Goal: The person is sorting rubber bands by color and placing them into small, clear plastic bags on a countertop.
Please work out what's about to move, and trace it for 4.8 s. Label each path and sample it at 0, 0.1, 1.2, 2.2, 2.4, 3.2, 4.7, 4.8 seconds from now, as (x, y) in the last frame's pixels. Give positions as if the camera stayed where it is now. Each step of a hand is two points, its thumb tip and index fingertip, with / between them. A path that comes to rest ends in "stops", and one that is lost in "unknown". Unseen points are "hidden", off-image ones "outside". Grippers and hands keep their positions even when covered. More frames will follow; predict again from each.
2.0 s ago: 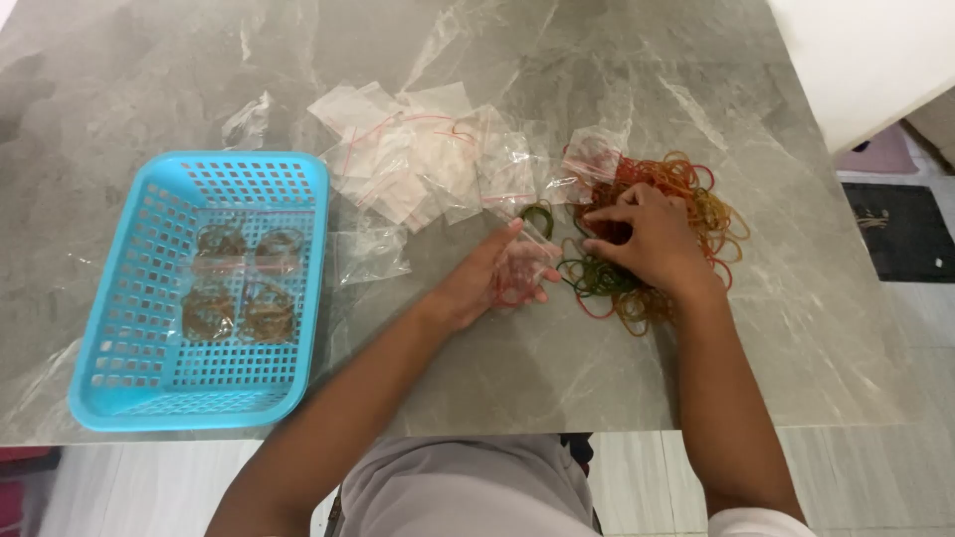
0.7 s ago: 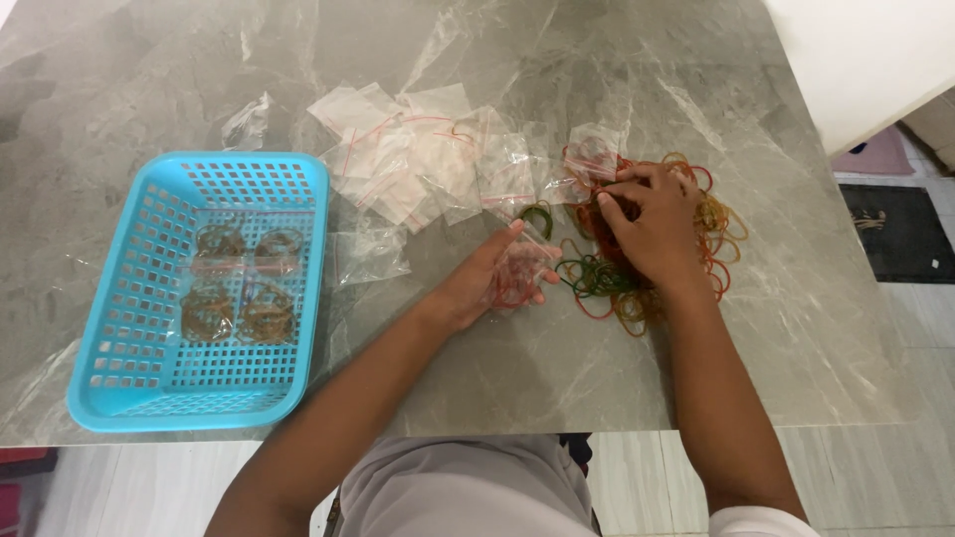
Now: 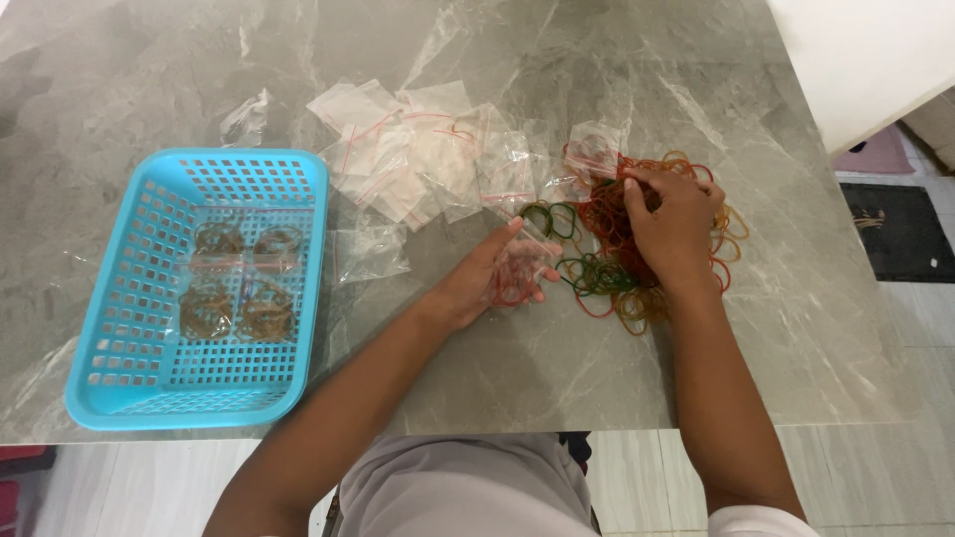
small clear zip bag with red rubber bands: (522, 267) (522, 267) (522, 266) (510, 250) (510, 250) (512, 252) (519, 259) (512, 254)
red rubber band: hidden hidden hidden (580, 210) (573, 214) (551, 232) stops
left hand: (516, 215)/(555, 254) (515, 215)/(556, 254) (518, 216)/(556, 253) (475, 200)/(545, 215) (474, 203)/(544, 215) (477, 209)/(544, 223) (486, 211)/(551, 233) (483, 206)/(547, 226)
right hand: (626, 184)/(624, 173) (631, 182)/(630, 171) (601, 207)/(597, 207) (586, 205)/(586, 195) (583, 203)/(586, 194) (555, 230)/(556, 217) (558, 224)/(555, 210) (562, 228)/(563, 206)

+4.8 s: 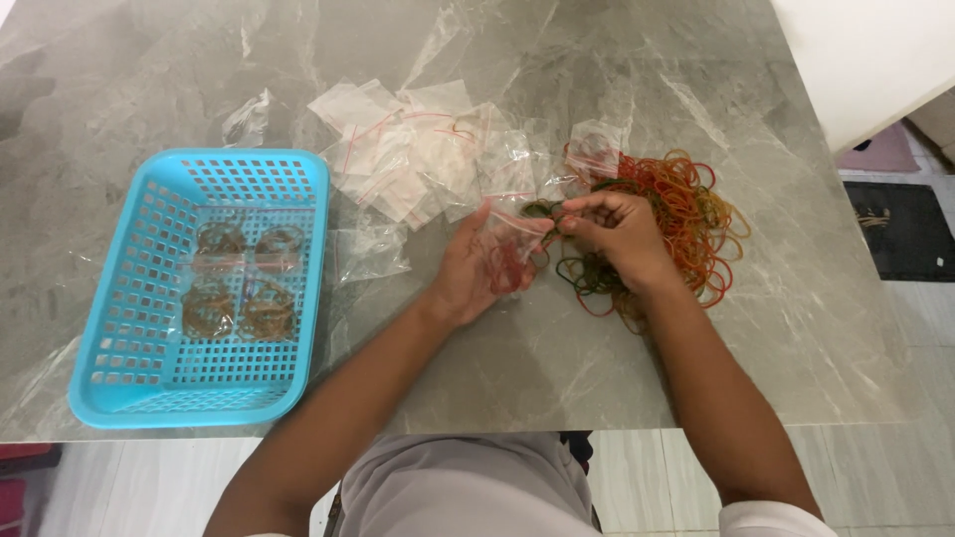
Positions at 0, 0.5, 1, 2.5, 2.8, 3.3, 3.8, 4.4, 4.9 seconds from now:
small clear zip bag with red rubber bands: (512, 251) (502, 244) (517, 259) (542, 278) (549, 288) (533, 276) stops
red rubber band: (552, 231) (546, 253) (554, 275) hidden hidden hidden hidden hidden hidden
left hand: (482, 203)/(547, 223) (467, 200)/(536, 222) (494, 209)/(559, 237) (553, 257)/(562, 283) (553, 264)/(544, 299) (540, 246)/(556, 277) (537, 249)/(556, 270) (541, 245)/(559, 272) (535, 230)/(565, 261)
right hand: (562, 224)/(563, 203) (565, 243)/(545, 244) (556, 281)/(556, 290) (569, 290)/(555, 306) (534, 318)/(516, 318) (559, 285)/(534, 274) (559, 278)/(547, 281) (559, 282)/(555, 285) (591, 211)/(599, 207)

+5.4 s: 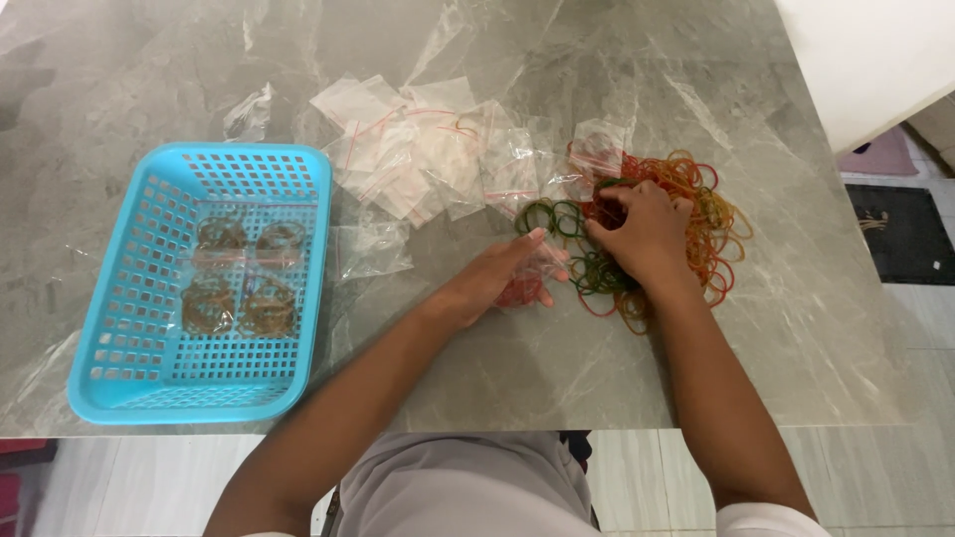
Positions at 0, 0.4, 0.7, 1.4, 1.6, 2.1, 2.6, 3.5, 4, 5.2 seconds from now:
small clear zip bag with red rubber bands: (533, 276) (531, 276) (532, 275) (517, 249) (516, 248) (518, 252) (508, 243) (521, 261) (536, 268) (544, 286)
red rubber band: hidden hidden hidden (592, 194) (567, 219) (557, 230) (551, 243) (567, 268) (555, 238) hidden
left hand: (539, 228)/(567, 259) (540, 229)/(566, 260) (540, 231)/(566, 258) (499, 200)/(545, 221) (491, 197)/(551, 219) (493, 200)/(554, 224) (480, 193)/(543, 214) (512, 212)/(561, 241) (551, 243)/(548, 281) (556, 263)/(546, 297)
right hand: (591, 220)/(603, 200) (598, 215)/(599, 214) (601, 207)/(597, 209) (598, 193)/(594, 185) (570, 214)/(568, 204) (560, 222)/(559, 210) (572, 226)/(553, 224) (567, 283)/(564, 286) (544, 255)/(536, 258) (549, 312)/(578, 311)

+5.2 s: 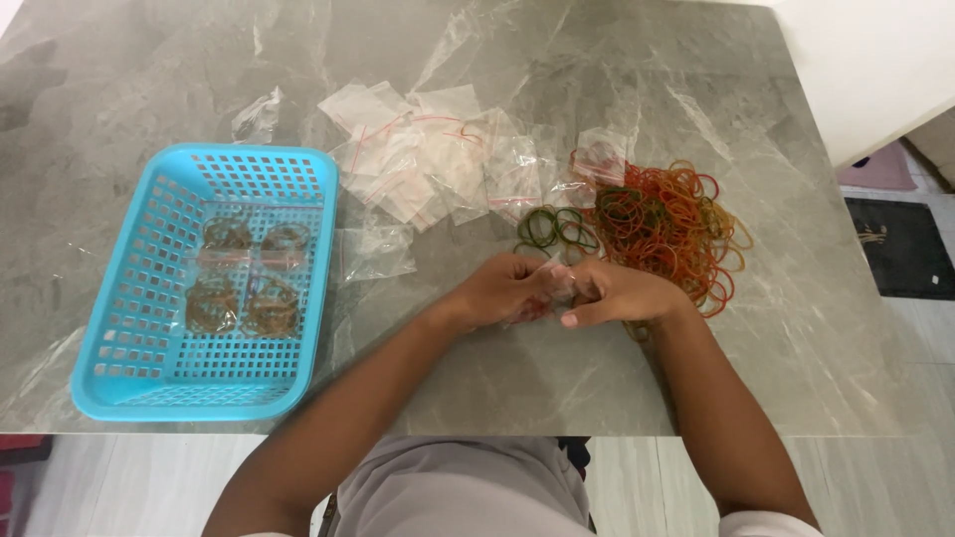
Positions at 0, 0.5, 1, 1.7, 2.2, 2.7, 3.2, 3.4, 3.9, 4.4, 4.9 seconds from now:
small clear zip bag with red rubber bands: (546, 291) (537, 280) (535, 281) (535, 277) (525, 256) (518, 252) (521, 252) (522, 253) (517, 247) (523, 254) (524, 255)
red rubber band: hidden hidden hidden hidden (602, 215) (574, 225) (563, 243) (561, 231) (564, 234) (555, 237) (551, 242)
left hand: (559, 268)/(549, 301) (542, 231)/(566, 269) (541, 232)/(571, 263) (539, 230)/(568, 265) (508, 206)/(555, 231) (498, 208)/(544, 219) (499, 213)/(543, 221) (505, 210)/(550, 223) (500, 209)/(539, 217) (504, 205)/(557, 232) (499, 209)/(558, 222)
right hand: (551, 317)/(580, 316) (593, 228)/(597, 216) (594, 226)/(594, 219) (594, 219)/(597, 219) (598, 211)/(601, 214) (581, 222)/(584, 221) (559, 248)/(558, 244) (567, 234)/(564, 232) (560, 244)/(556, 249) (555, 232)/(554, 230) (555, 239)/(551, 227)

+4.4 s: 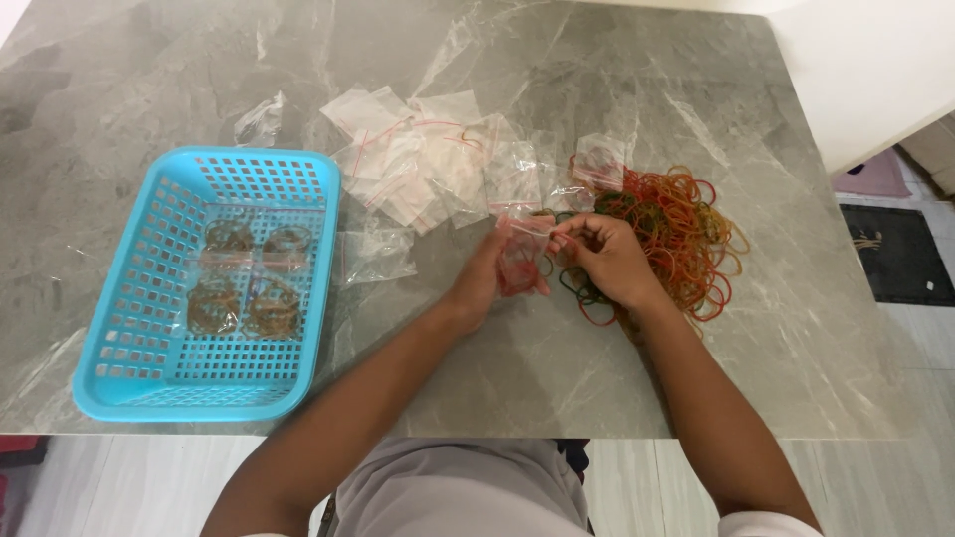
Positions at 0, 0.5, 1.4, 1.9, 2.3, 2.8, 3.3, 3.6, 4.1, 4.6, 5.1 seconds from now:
red rubber band: (554, 240) (550, 246) (558, 250) (564, 253) (550, 268) (556, 281) (567, 282) stops
right hand: (554, 236)/(553, 234) (553, 242)/(550, 231) (556, 240)/(553, 229) (590, 248)/(572, 225) (555, 260)/(541, 262) (555, 278)/(548, 285) (559, 286)/(560, 291) (563, 284)/(562, 290) (560, 290)/(560, 295) stops

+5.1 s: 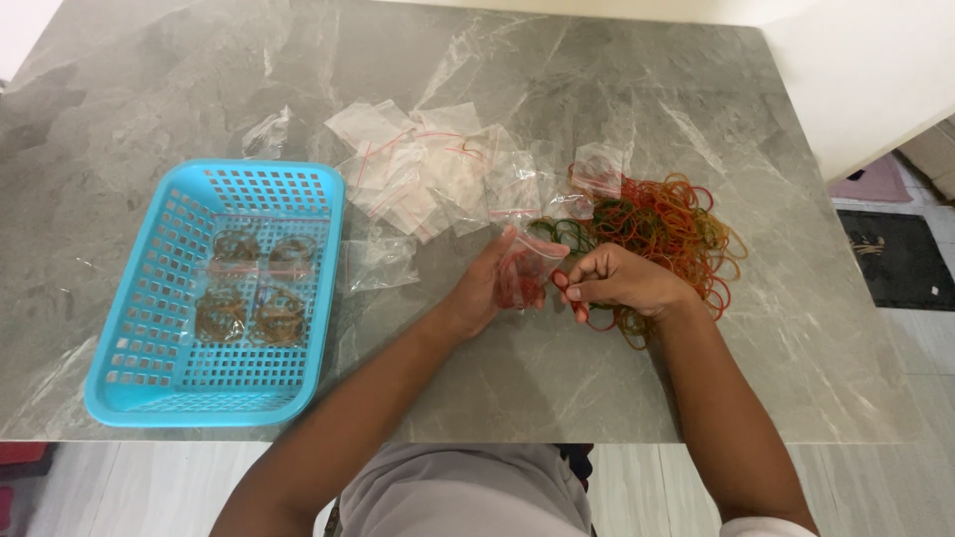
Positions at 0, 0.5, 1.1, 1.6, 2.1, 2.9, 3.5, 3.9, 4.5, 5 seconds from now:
small clear zip bag with red rubber bands: (527, 272) (524, 270) (524, 269) (541, 276) (548, 277) (548, 283) (547, 276) (542, 275) (528, 261) (529, 267)
red rubber band: (566, 286) (563, 283) (595, 220) (557, 245) hidden hidden hidden hidden hidden hidden
left hand: (507, 224)/(566, 253) (507, 225)/(560, 251) (519, 228)/(559, 247) (551, 260)/(553, 286) (554, 273)/(550, 294) (555, 257)/(545, 302) (561, 278)/(561, 291) (549, 261)/(556, 272) (533, 237)/(540, 255) (536, 245)/(536, 247)
right hand: (563, 297)/(562, 305) (563, 292)/(561, 300) (589, 227)/(584, 234) (551, 264)/(545, 264) (557, 292)/(532, 302) (548, 301)/(536, 296) (551, 275)/(543, 266) (558, 253)/(552, 242) (560, 250)/(559, 240) (553, 253)/(553, 249)

